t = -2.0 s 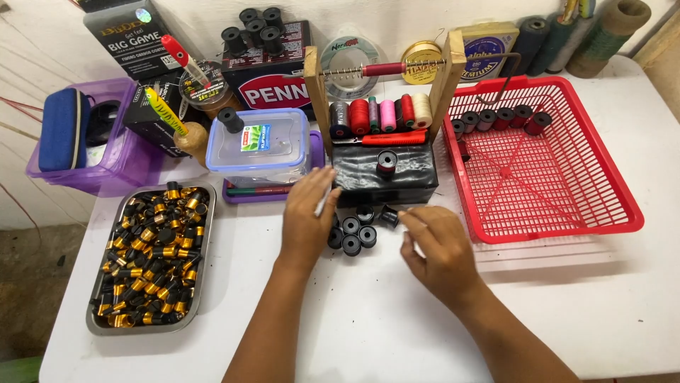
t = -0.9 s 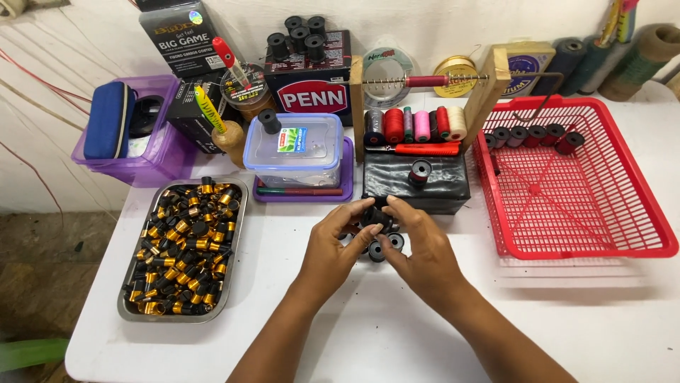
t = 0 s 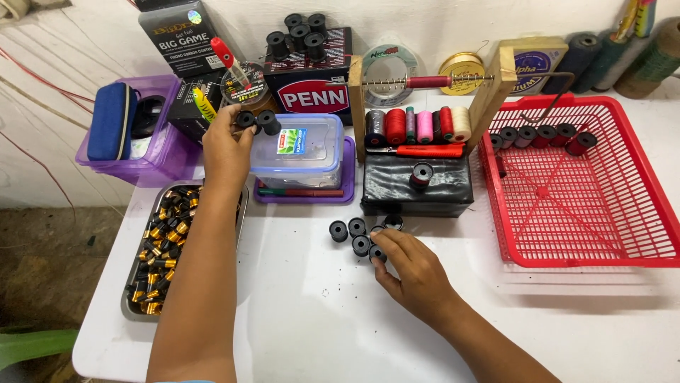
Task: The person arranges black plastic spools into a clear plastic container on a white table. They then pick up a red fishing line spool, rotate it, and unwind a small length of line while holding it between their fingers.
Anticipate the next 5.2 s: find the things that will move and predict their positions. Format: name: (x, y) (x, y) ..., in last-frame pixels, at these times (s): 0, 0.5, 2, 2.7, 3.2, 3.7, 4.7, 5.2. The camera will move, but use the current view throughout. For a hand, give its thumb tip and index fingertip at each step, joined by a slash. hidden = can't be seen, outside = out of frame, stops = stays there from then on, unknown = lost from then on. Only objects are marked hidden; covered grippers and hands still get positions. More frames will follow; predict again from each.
black plastic spool: (338, 230) (338, 230) (298, 111) (295, 117) stops
black plastic spool: (357, 227) (357, 227) (357, 227) (357, 227) (354, 227) (305, 117) (313, 114) (313, 114)
black plastic spool: (361, 246) (361, 246) (361, 246) (361, 246) (361, 246) (361, 246) (361, 244) (326, 197)
left hand: (253, 128)/(245, 106) (259, 133)/(239, 98) (293, 121)/(300, 99) (340, 165)/(344, 150) (348, 236)/(357, 225) (308, 128)/(305, 85) (352, 258)/(365, 227) (323, 218)/(332, 191)
right hand: (376, 258)/(373, 236) (378, 257)/(375, 236) (404, 239)/(397, 221) (408, 237)/(401, 218) (405, 236)/(400, 219) (407, 238)/(401, 221) (415, 231)/(411, 214) (415, 231)/(410, 214)

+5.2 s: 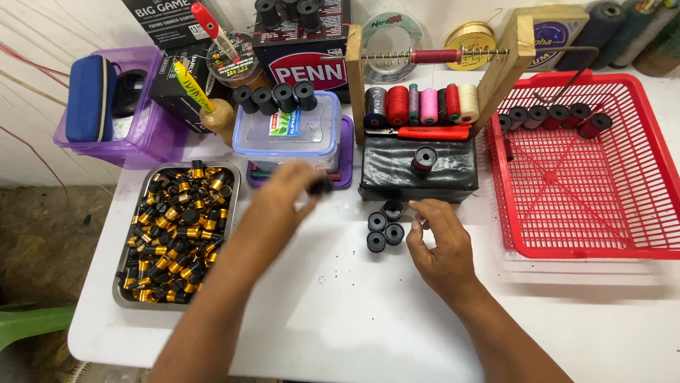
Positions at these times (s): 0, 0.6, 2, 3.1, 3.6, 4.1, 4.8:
black plastic spool: (320, 186) (327, 104) (326, 94) stops
black plastic spool: (393, 210) (393, 210) (393, 210) (393, 207) (388, 204) (382, 200) (244, 115)
left hand: (317, 207)/(326, 179) (323, 117)/(331, 81) (266, 115)/(262, 68) (375, 219)/(384, 208) (396, 217)/(388, 209) (388, 209)/(382, 202) (249, 122)/(225, 102)
right hand: (415, 221)/(410, 204) (418, 224)/(412, 205) (415, 222)/(408, 205) (426, 213)/(418, 199) (428, 211)/(421, 198) (428, 212)/(421, 199) (422, 212)/(416, 200)

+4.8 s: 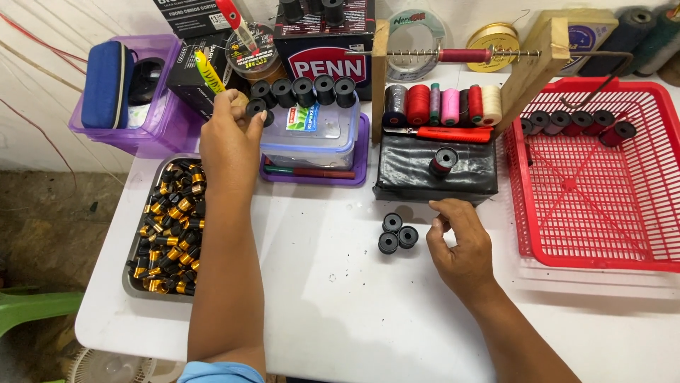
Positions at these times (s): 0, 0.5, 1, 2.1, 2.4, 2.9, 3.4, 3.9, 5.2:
black plastic spool: (392, 222) (392, 222) (390, 228) (287, 122) (285, 112) stops
black plastic spool: (388, 243) (388, 243) (388, 243) (388, 243) (388, 243) (388, 243) (388, 243) (381, 240) (302, 111)
left hand: (263, 118)/(240, 97) (305, 141)/(290, 120) (379, 231)/(399, 219) (328, 168)/(298, 143) (330, 157)/(295, 130) (326, 155)/(289, 127) (354, 181)/(332, 156) (381, 255)/(382, 231) (354, 164)/(323, 134)

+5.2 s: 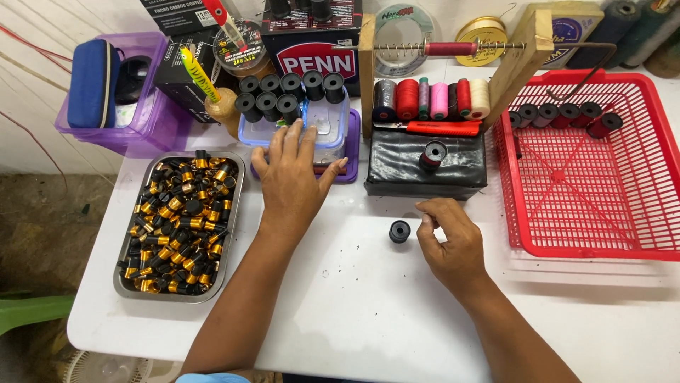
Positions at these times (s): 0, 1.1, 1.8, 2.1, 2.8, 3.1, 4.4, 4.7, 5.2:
black plastic spool: (399, 231) (399, 231) (387, 221) (323, 126) (315, 113) stops
left hand: (343, 161)/(312, 131) (348, 167)/(320, 137) (382, 224)/(396, 210) (320, 139)/(320, 100) (353, 161)/(325, 131) (351, 153)/(321, 124) (290, 23)/outside (305, 19)/outside (299, 18)/outside
right hand: (426, 213)/(416, 206) (430, 213)/(420, 207) (434, 212)/(424, 207) (430, 214)/(421, 209) (428, 216)/(418, 211) (428, 216)/(418, 212) (422, 232)/(414, 225) stops

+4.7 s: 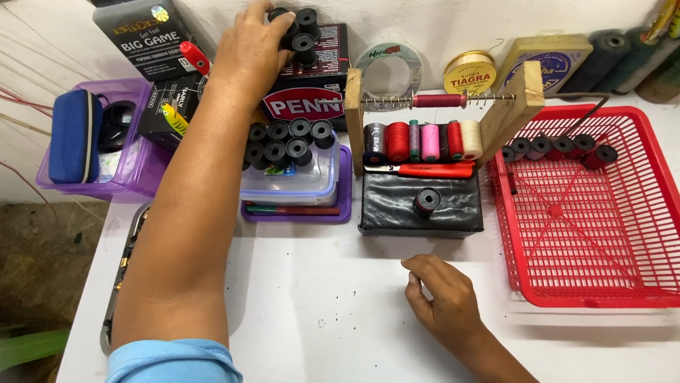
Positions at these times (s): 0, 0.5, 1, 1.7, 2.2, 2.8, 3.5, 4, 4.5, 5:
black plastic spool: (289, 34) (279, 37) (306, 115) (326, 165) (320, 159) (324, 151) stops
black plastic spool: hidden (267, 38) hidden hidden hidden hidden (234, 192) (240, 189) (243, 178) (237, 174)
left hand: (289, 55)/(289, 13) (283, 54)/(278, 24) (316, 136)/(297, 112) (331, 188)/(314, 167) (334, 205)/(330, 182) (336, 198)/(328, 173) (262, 177)/(231, 151) (264, 182)/(224, 147) (263, 180)/(207, 132) (260, 187)/(195, 147)

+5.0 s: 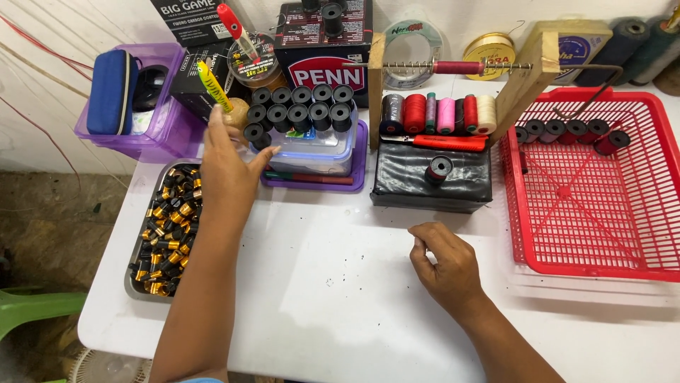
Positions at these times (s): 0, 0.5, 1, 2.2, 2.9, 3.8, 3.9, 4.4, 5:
black plastic spool: (331, 18) (331, 18) (331, 18) (331, 18) (331, 18) (331, 18) (330, 19) (296, 5) (319, 142)
left hand: (276, 152)/(218, 107) (353, 85)/(341, 78) (366, 91)/(362, 97) (313, 3)/outside (308, 22)/(302, 17) (347, 29)/(326, 17) (347, 32)/(328, 19) (319, 22)/(296, 2) (324, 152)/(312, 128)

